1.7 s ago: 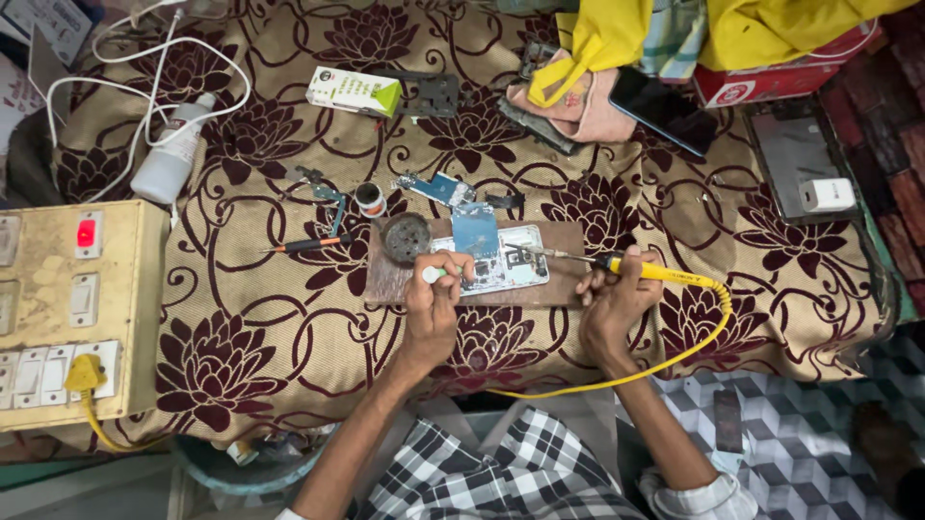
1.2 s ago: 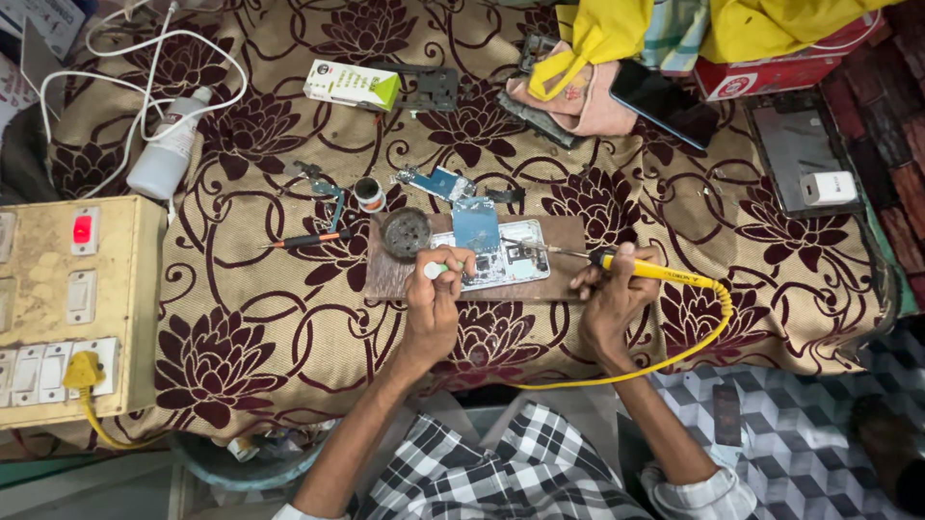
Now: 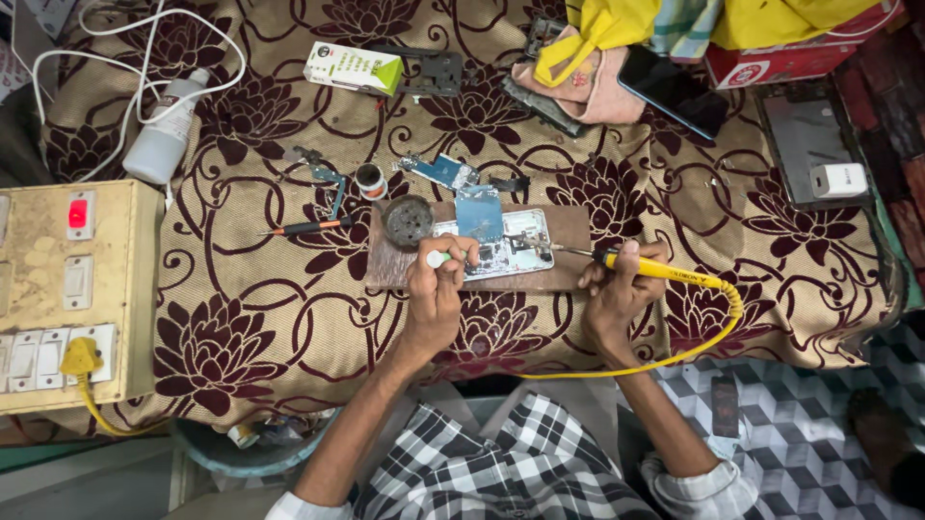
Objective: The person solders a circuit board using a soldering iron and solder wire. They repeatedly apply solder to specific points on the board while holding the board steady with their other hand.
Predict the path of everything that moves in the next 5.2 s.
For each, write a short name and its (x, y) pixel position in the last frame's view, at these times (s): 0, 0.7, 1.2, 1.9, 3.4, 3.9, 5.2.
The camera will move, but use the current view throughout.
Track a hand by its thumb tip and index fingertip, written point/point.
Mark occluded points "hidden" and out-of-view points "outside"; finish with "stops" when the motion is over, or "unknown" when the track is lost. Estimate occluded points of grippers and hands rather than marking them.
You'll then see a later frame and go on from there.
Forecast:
right hand: (634, 245)/(626, 258) (634, 244)/(626, 256) (635, 237)/(625, 253) (634, 239)/(624, 259) (644, 239)/(630, 253) (613, 248)/(613, 236) (618, 240)/(613, 256)

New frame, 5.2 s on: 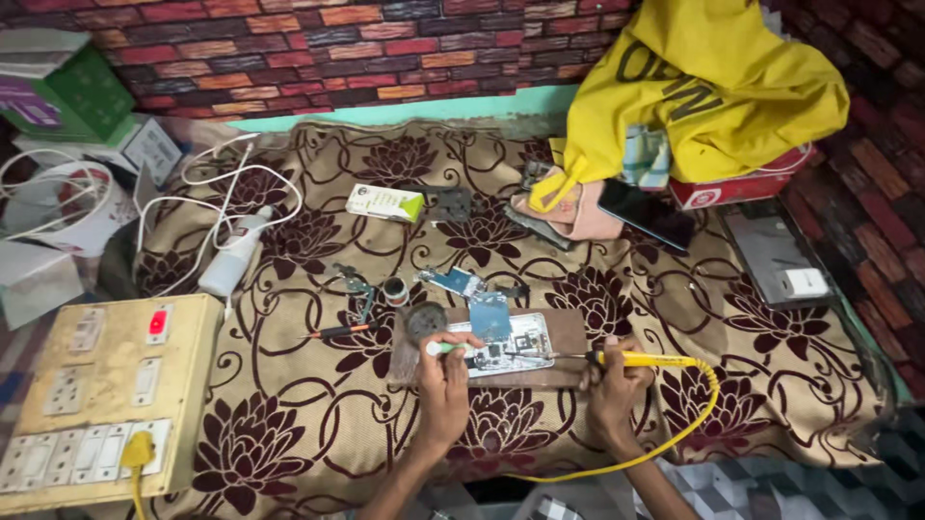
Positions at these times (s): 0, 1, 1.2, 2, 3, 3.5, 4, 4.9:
yellow soldering iron: (604, 358) (608, 354) (612, 355) (597, 365) (553, 275) (594, 349) (590, 325) (587, 358)
left hand: (457, 344)/(458, 341) (463, 347)/(462, 347) (468, 348)/(466, 348) (462, 348)/(462, 344) (467, 361)/(466, 358) (462, 353)/(462, 350) (464, 355)/(463, 352) (453, 337)/(460, 332)
right hand: (611, 338)/(608, 353) (615, 340)/(611, 355) (622, 339)/(616, 353) (603, 353)/(605, 363) (541, 288)/(545, 278) (602, 329)/(596, 349) (585, 305)/(583, 327) (591, 342)/(596, 365)

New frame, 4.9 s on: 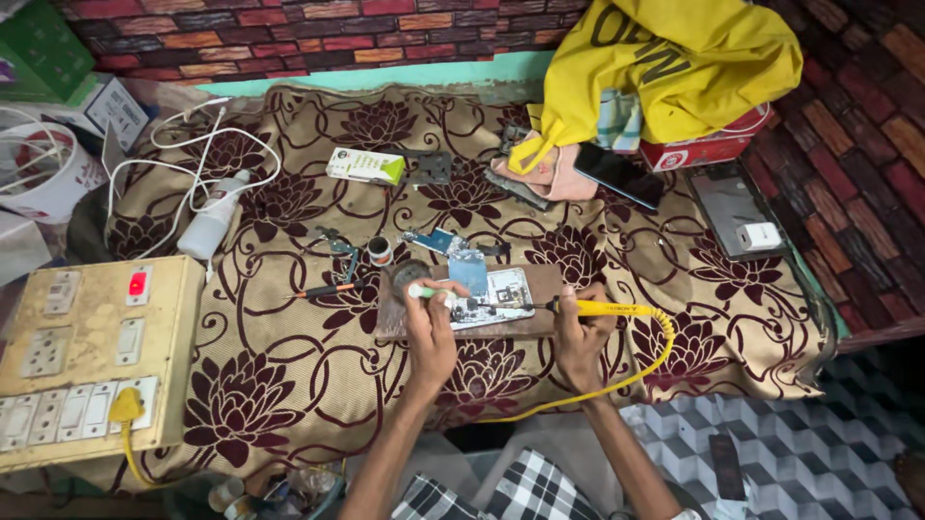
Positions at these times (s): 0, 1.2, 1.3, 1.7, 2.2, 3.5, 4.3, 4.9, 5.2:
yellow soldering iron: (564, 306) (580, 316) (586, 318) (578, 313) stops
green-handled screwdriver with white cap: (426, 292) (440, 303) (442, 299) (444, 307) stops
left hand: (437, 290)/(443, 286) (451, 296)/(452, 296) stops
right hand: (567, 290)/(572, 312) (586, 302)/(589, 311) (589, 304)/(590, 313) (584, 300)/(588, 308) (584, 303)/(588, 313) (588, 304)/(593, 313) (589, 299)/(590, 308) stops

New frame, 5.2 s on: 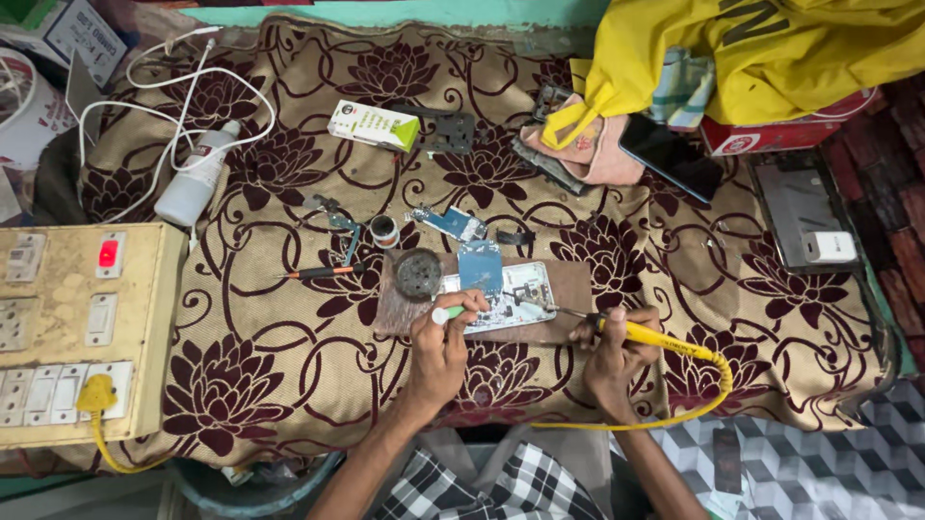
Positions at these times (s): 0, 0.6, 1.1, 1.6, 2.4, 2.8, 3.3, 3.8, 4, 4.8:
right hand: (618, 311)/(618, 318) (617, 310)/(619, 318) (617, 312)/(619, 319) (622, 316)/(623, 323) (618, 315)/(619, 322) (617, 313)/(619, 320) (612, 316)/(620, 302) (638, 314)/(621, 322) stops

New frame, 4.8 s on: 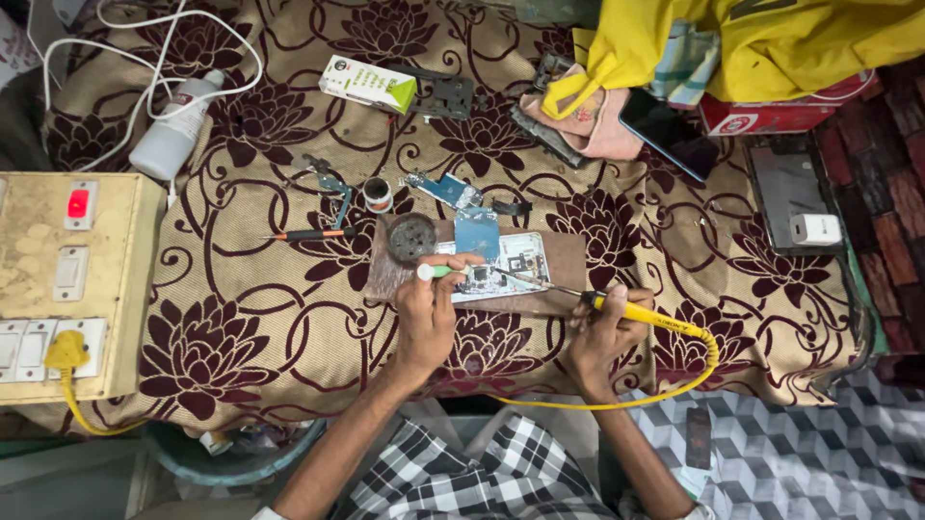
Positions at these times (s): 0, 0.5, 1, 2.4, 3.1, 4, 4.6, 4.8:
yellow soldering iron: (604, 303) (602, 305) (595, 292) (600, 280) (618, 281) (606, 282) stops
right hand: (622, 287)/(611, 296) (619, 293)/(610, 300) (610, 275)/(609, 292) (616, 260)/(606, 284) (633, 268)/(618, 273) (619, 268)/(613, 276) stops

